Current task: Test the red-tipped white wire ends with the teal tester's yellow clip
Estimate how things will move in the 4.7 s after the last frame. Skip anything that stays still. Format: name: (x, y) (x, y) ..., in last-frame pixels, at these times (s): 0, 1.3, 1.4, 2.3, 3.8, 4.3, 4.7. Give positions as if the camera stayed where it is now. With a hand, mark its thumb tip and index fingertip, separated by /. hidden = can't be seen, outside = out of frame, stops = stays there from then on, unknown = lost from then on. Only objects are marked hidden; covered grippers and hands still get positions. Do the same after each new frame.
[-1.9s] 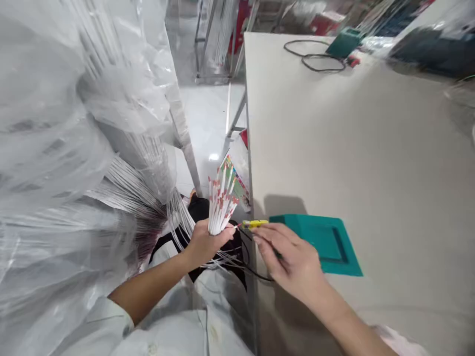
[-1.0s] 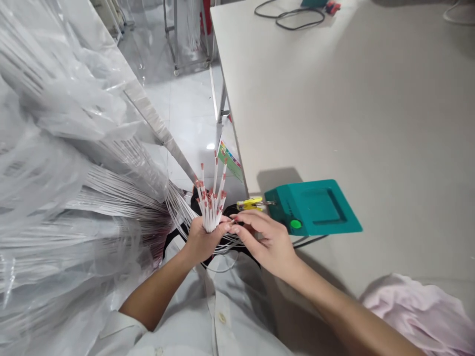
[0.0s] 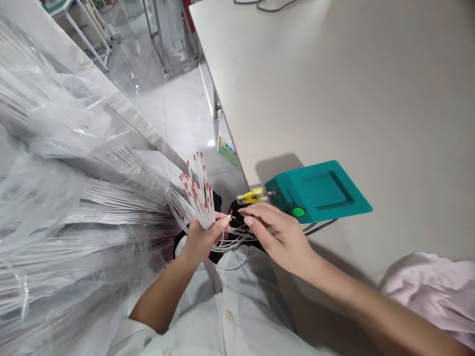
bundle of red-tipped white wires: (203, 205) (208, 210) (210, 212) (207, 209) (220, 217) stops
left hand: (227, 218)/(230, 222) (231, 225)/(232, 229) (232, 228)/(232, 236) (234, 225)/(233, 224) (235, 232)/(237, 231) (240, 234)/(237, 233) (235, 234)/(237, 234)
right hand: (250, 220)/(240, 216) (239, 224)/(228, 222) (241, 226)/(231, 227) (240, 220)/(236, 222) (238, 227)/(241, 235) (243, 233)/(235, 228) (239, 231)/(241, 240)

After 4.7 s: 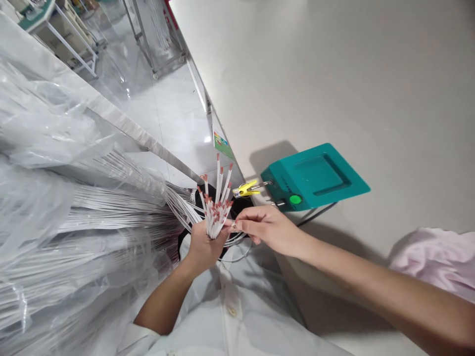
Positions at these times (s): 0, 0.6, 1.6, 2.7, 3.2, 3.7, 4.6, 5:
bundle of red-tipped white wires: (215, 214) (214, 213) (211, 189) (202, 196) (213, 205) (234, 232) (183, 204) (209, 205)
left hand: (233, 227)/(235, 228) (236, 228)/(235, 231) (236, 202)/(230, 186) (225, 211)/(221, 204) (223, 224)/(224, 230) (223, 253)/(225, 255) (206, 206)/(211, 209) (224, 214)/(227, 209)
right hand: (236, 225)/(238, 233) (240, 227)/(234, 228) (257, 185)/(256, 188) (243, 203)/(236, 189) (229, 221)/(222, 220) (231, 258)/(223, 246) (230, 210)/(231, 219) (223, 221)/(218, 225)

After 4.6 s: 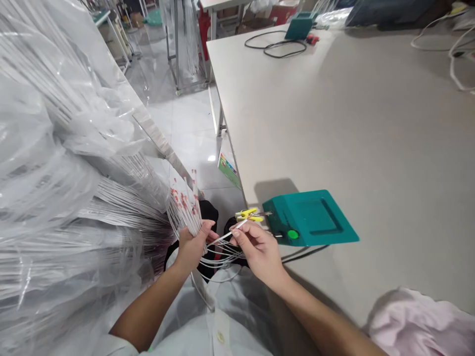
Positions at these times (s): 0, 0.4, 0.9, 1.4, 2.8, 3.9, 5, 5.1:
bundle of red-tipped white wires: (189, 214) (214, 220) (203, 216) (201, 215) (212, 220) (214, 223) (207, 225) (208, 225)
left hand: (211, 220)/(214, 224) (227, 232)/(229, 228) (222, 227)/(222, 229) (222, 228)/(219, 225) (227, 233)/(224, 236) (233, 245)/(228, 248) (228, 240)/(229, 245) (227, 241)/(230, 245)
right hand: (234, 229)/(233, 238) (225, 239)/(218, 242) (233, 231)/(228, 228) (234, 231)/(229, 227) (228, 233)/(227, 233) (230, 243)/(225, 246) (231, 235)/(224, 236) (230, 238)/(225, 236)

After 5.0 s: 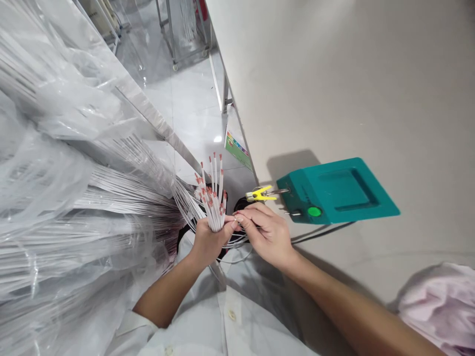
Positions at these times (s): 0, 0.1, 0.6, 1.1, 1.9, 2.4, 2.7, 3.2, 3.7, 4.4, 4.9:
bundle of red-tipped white wires: (214, 208) (215, 208) (203, 204) (204, 205) (213, 208) (211, 206) (216, 210) (217, 211) (211, 200) (228, 183) (228, 183)
left hand: (237, 222)/(239, 227) (237, 223)/(240, 227) (227, 215)/(229, 219) (230, 217)/(233, 219) (237, 220)/(236, 226) (234, 217)/(236, 223) (233, 221)/(237, 224) (237, 224)/(235, 225) (234, 217)/(232, 207) (251, 202)/(244, 185) (250, 202)/(245, 187)
right hand: (240, 217)/(233, 218) (240, 220)/(234, 218) (247, 219)/(241, 225) (241, 218)/(240, 224) (241, 222)/(237, 223) (239, 219)/(232, 214) (241, 219)/(235, 220) (244, 214)/(241, 219) (255, 214)/(251, 205) (276, 186)/(274, 192) (266, 196)/(256, 180)

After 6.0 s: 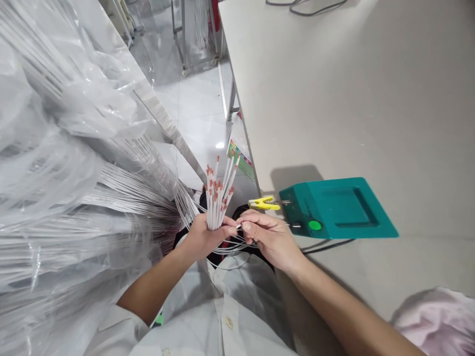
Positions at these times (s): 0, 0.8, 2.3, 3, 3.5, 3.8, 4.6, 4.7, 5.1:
bundle of red-tipped white wires: (217, 206) (226, 211) (222, 208) (220, 210) (214, 211) (209, 210) stops
right hand: (243, 225)/(238, 221) (245, 223)/(244, 231) (246, 221)/(240, 217) (244, 216)/(239, 218) (243, 220)/(242, 226) (245, 220)/(240, 219) (237, 231)/(232, 231) (238, 227)/(233, 227) (242, 225)/(236, 231)

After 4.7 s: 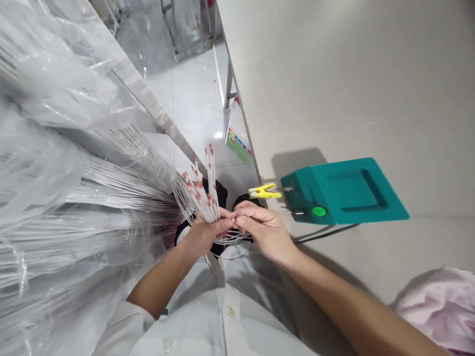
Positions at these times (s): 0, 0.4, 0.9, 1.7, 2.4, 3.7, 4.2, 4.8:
bundle of red-tipped white wires: (206, 202) (206, 202) (207, 201) (204, 201) (197, 209) (220, 207) (226, 189) (233, 183)
left hand: (233, 220)/(235, 222) (236, 221)/(236, 226) (234, 219)/(234, 222) (233, 217)/(232, 219) (221, 224)/(225, 227) (238, 223)/(239, 222) (248, 207)/(243, 188) (252, 198)/(247, 184)
right hand: (237, 218)/(232, 218) (240, 216)/(235, 222) (241, 215)/(238, 214) (236, 217)/(232, 210) (242, 238)/(241, 240) (243, 220)/(236, 218) (281, 189)/(270, 184) (277, 188)/(276, 194)

